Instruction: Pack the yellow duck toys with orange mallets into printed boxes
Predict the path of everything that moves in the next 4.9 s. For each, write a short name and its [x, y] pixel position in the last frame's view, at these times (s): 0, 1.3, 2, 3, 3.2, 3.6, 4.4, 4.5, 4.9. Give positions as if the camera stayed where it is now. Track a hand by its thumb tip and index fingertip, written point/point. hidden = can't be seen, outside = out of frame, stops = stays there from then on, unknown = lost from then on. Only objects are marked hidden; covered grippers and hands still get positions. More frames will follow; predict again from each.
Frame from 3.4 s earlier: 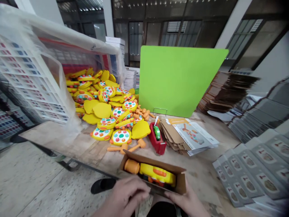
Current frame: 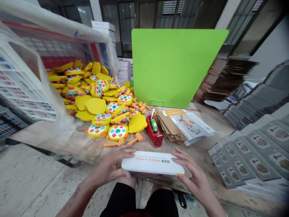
printed duck toy box: [153, 166] [155, 165] [156, 159] [153, 154] [154, 153] [152, 156] [144, 150] stops
piece of clear tape: hidden hidden hidden hidden hidden [159, 136] [159, 137] [159, 137] [160, 152]
left hand: [132, 172]/[135, 158] [143, 170]/[149, 159] [160, 167]/[175, 158] [146, 159]/[160, 157] [147, 161]/[158, 156] [144, 165]/[153, 161] [138, 161]/[147, 154] [138, 161]/[147, 154] [139, 161]/[144, 150]
right hand: [175, 173]/[173, 161] [177, 169]/[170, 163] [161, 169]/[167, 141] [169, 157]/[166, 153] [168, 157]/[166, 153] [162, 131]/[162, 133] [160, 140]/[159, 143] [157, 140]/[157, 143] [160, 149]/[163, 153]

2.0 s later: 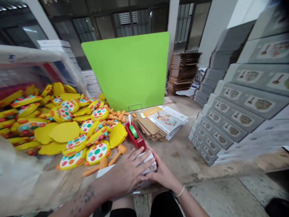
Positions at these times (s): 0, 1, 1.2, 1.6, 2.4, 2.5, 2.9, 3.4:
printed duck toy box: [138, 171] [133, 167] [133, 166] [132, 170] [124, 166] [124, 165] [124, 168] [125, 165]
piece of clear tape: hidden hidden hidden [141, 142] [142, 142] [142, 143] [141, 160] [125, 176]
left hand: [144, 178]/[156, 162] [127, 175]/[140, 167] [127, 178]/[138, 167] [125, 185]/[134, 175] [119, 182]/[127, 170] [119, 181]/[128, 169] [118, 182]/[123, 167] [121, 184]/[126, 168]
right hand: [144, 180]/[147, 146] [150, 163]/[145, 160] [150, 163]/[146, 160] [142, 137]/[143, 138] [143, 145]/[144, 148] [142, 146]/[142, 150] [139, 158]/[145, 160] [121, 174]/[131, 177]

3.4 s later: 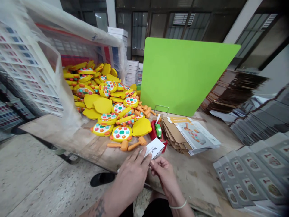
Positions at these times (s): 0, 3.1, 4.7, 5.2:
printed duck toy box: [193, 133] [219, 132] [182, 178] [155, 168]
right hand: [151, 160]/[154, 167] [215, 148]/[219, 148] unknown

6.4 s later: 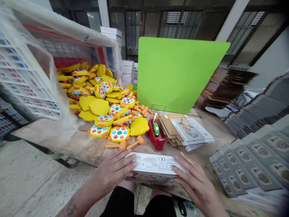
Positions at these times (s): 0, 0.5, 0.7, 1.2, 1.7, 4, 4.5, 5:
printed duck toy box: [154, 168] [147, 156] [141, 153] [141, 153] [143, 155] hidden [140, 159] [127, 158]
yellow duck toy: [139, 127] [139, 127] [139, 127] [139, 127] [139, 127] [135, 127] [185, 125] [142, 157]
piece of clear tape: hidden hidden [161, 140] [161, 141] [157, 159] hidden hidden hidden
left hand: [128, 171]/[137, 164] [135, 164]/[147, 159] [132, 160]/[141, 153] [133, 163]/[141, 155] [134, 166]/[141, 156] unknown
right hand: [177, 179]/[173, 167] [185, 162]/[182, 156] [165, 139]/[165, 139] [163, 139]/[162, 142] [158, 156]/[160, 161] [140, 126]/[139, 128] [180, 137]/[178, 130] unknown

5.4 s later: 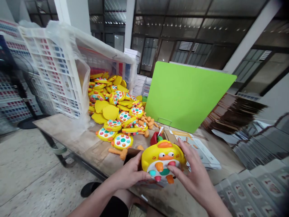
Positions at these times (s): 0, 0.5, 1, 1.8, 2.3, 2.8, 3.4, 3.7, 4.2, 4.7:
printed duck toy box: [135, 163] [150, 176] [149, 171] [148, 168] [146, 169] [146, 169] [149, 169] stops
yellow duck toy: [163, 160] [161, 153] [157, 151] [152, 164] [144, 167] [144, 168] [144, 169] [144, 166] [147, 166] [150, 166]
orange toy mallet: [119, 153] [119, 153] [119, 153] [119, 153] [119, 153] [121, 153] [135, 158] [132, 156] [132, 167] [134, 166]
left hand: [154, 178]/[155, 155] [140, 167]/[138, 152] [142, 171]/[144, 159] [144, 169]/[149, 156] [113, 147]/[115, 143] [119, 151]/[122, 144] [132, 161]/[141, 153] [128, 159]/[134, 154] [125, 154]/[126, 144] [133, 159]/[135, 151]
right hand: [172, 165]/[178, 142] [170, 153]/[177, 139] [166, 152]/[170, 137] [168, 155]/[162, 151] [150, 173]/[148, 165] [149, 175]/[149, 166] [150, 177]/[149, 167] [149, 175]/[149, 165] [154, 176]/[152, 166] [166, 166]/[166, 158]

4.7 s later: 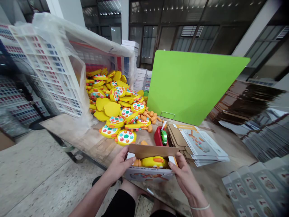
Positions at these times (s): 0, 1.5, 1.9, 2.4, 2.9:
printed duck toy box: [151, 165] [157, 166] [153, 158] stops
piece of clear tape: hidden hidden [167, 145] [169, 151] [159, 166]
left hand: [136, 156]/[137, 147] [145, 168]/[156, 163] [143, 167]/[153, 156] [146, 171]/[155, 158] [146, 167]/[154, 152]
right hand: [170, 161]/[170, 153] [177, 168]/[175, 161] [168, 143]/[169, 147] [170, 152]/[168, 156] [159, 167]/[161, 173]

